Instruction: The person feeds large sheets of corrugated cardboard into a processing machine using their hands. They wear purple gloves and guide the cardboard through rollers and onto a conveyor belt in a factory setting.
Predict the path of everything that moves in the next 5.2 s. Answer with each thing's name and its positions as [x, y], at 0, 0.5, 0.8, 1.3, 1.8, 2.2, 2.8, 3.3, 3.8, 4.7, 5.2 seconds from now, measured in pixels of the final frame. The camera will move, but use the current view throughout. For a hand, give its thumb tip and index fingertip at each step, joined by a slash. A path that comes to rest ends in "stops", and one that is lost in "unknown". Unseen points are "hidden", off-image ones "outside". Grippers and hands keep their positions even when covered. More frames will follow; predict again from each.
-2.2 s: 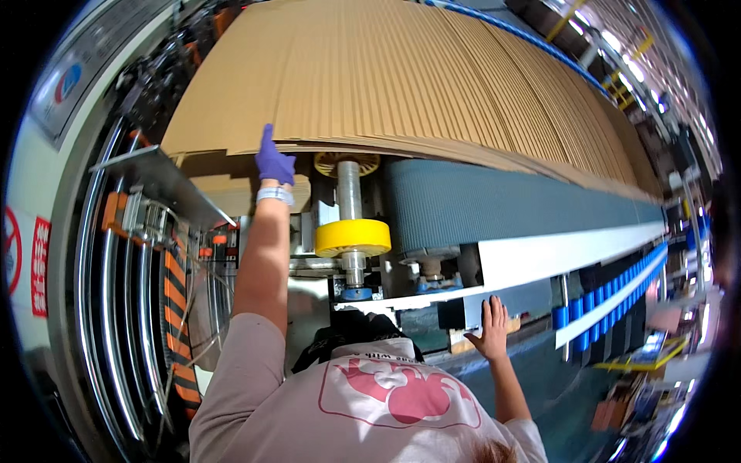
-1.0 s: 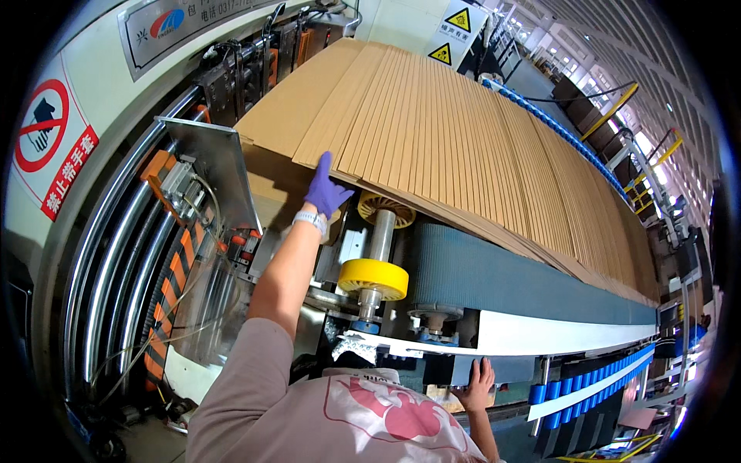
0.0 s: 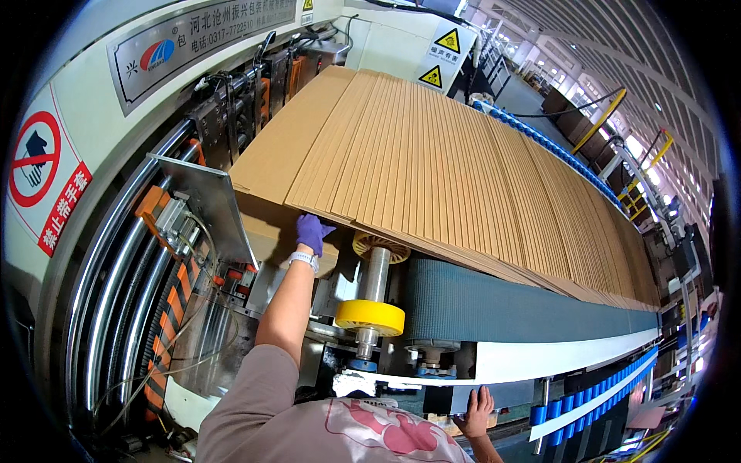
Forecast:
overlapping stack of brown cardboard sheets: [399, 160] [393, 160] [385, 161] [391, 163] [395, 166] [386, 164] [375, 164] stops
left hand: [333, 230]/[322, 210] [316, 201]/[312, 200] [315, 210]/[311, 210] [317, 191]/[313, 197] [296, 191]/[299, 197] [283, 218]/[293, 219] [279, 370]/[278, 372] [283, 352]/[288, 356] [285, 365]/[287, 371] [285, 359]/[284, 364] [282, 361]/[281, 366]

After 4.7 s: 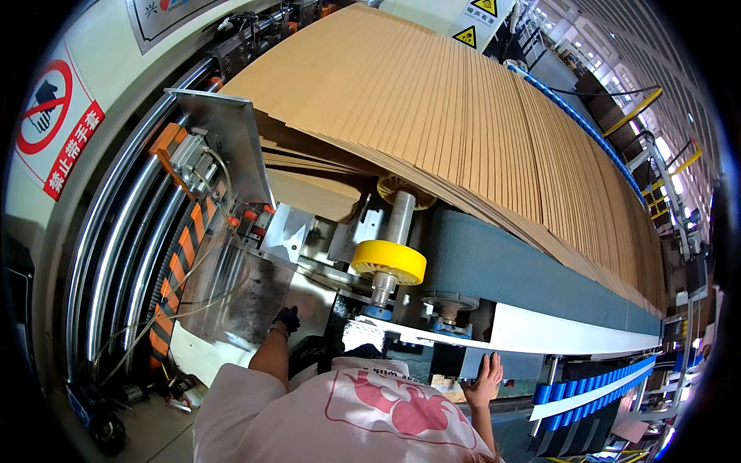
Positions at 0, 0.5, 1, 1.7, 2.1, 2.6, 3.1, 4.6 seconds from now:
left hand: [297, 305]/[296, 311] [294, 307]/[293, 312] [295, 306]/[293, 312] [298, 306]/[295, 310] [300, 307]/[297, 313] [303, 306]/[302, 314] [302, 306]/[302, 313] [300, 147]/[321, 153]

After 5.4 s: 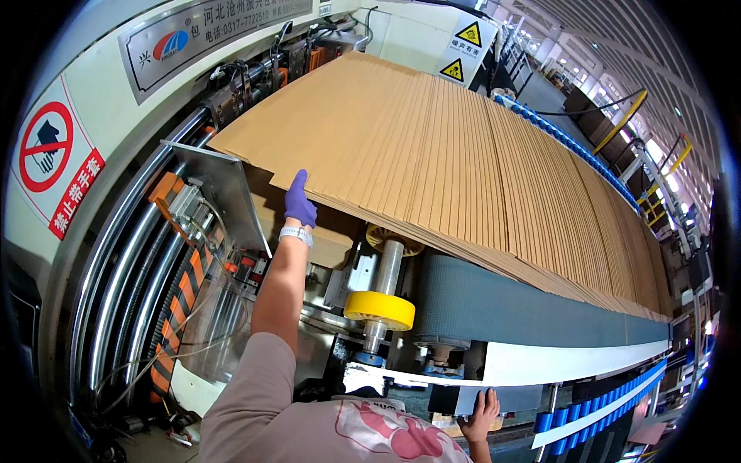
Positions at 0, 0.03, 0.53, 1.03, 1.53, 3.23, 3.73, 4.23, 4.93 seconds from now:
left hand: [302, 171]/[308, 170] [300, 170]/[306, 170] [282, 179]/[302, 174] [293, 222]/[300, 224] [290, 354]/[289, 363] [304, 340]/[305, 349] [302, 329]/[300, 325] [294, 177]/[306, 166] [327, 205]/[321, 194]

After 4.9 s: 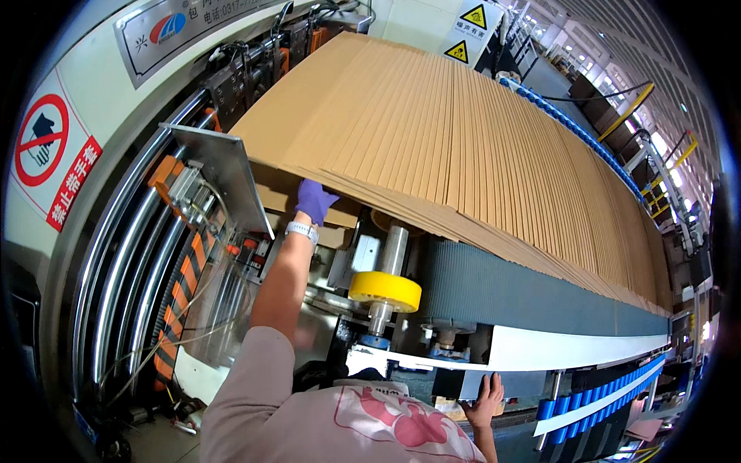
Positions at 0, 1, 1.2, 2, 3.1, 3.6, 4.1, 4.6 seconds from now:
left hand: [329, 183]/[323, 171] [327, 196]/[317, 180] [335, 195]/[326, 175] [329, 178]/[334, 175] [301, 211]/[316, 200] [306, 291]/[314, 294] [279, 340]/[280, 343] [325, 185]/[320, 172]
right hand: [461, 401]/[486, 376] [461, 402]/[487, 377] [460, 402]/[487, 377] [464, 402]/[487, 378] [465, 400]/[490, 377] [463, 401]/[488, 376] [462, 403]/[487, 377] [518, 346]/[532, 335]

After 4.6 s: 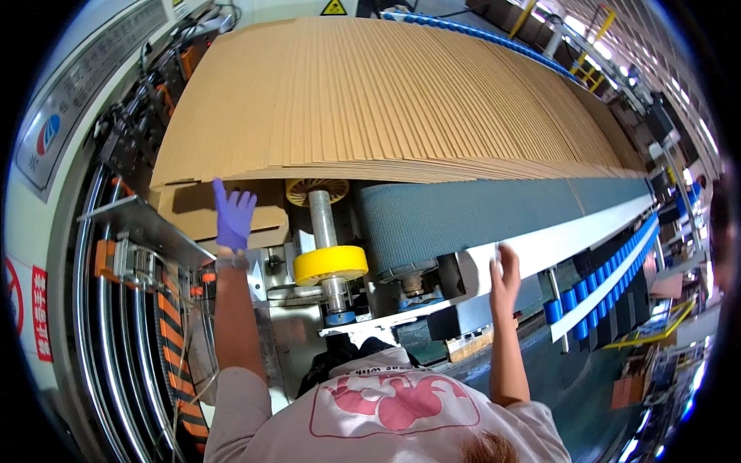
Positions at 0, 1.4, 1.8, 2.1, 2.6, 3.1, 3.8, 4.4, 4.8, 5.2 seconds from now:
overlapping stack of brown cardboard sheets: [330, 98] [341, 91] [334, 92] [297, 99] [303, 92] [297, 93] [374, 87] [325, 93] [284, 101] [284, 101]
left hand: [235, 194]/[229, 184] [238, 160]/[241, 160] [237, 157]/[244, 156] [238, 156]/[238, 158] [234, 157]/[240, 155] [192, 159]/[203, 150] [234, 219]/[225, 208] [189, 160]/[200, 150] [224, 205]/[222, 199] [239, 243]/[248, 243]
right hand: [492, 264]/[502, 247] [470, 213]/[486, 198] [451, 347]/[470, 313] [460, 342]/[468, 309] unknown

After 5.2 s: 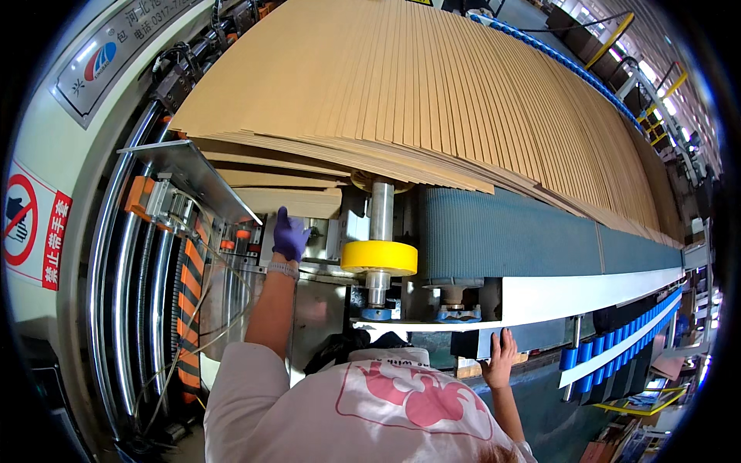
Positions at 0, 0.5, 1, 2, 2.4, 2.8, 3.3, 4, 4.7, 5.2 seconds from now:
left hand: [286, 210]/[295, 212] [306, 295]/[308, 305] [300, 283]/[306, 292] [299, 187]/[311, 189] [260, 179]/[293, 168] [258, 156]/[285, 149] [275, 177]/[298, 179] [268, 183]/[271, 177] [250, 127]/[264, 132] [256, 137]/[262, 136]

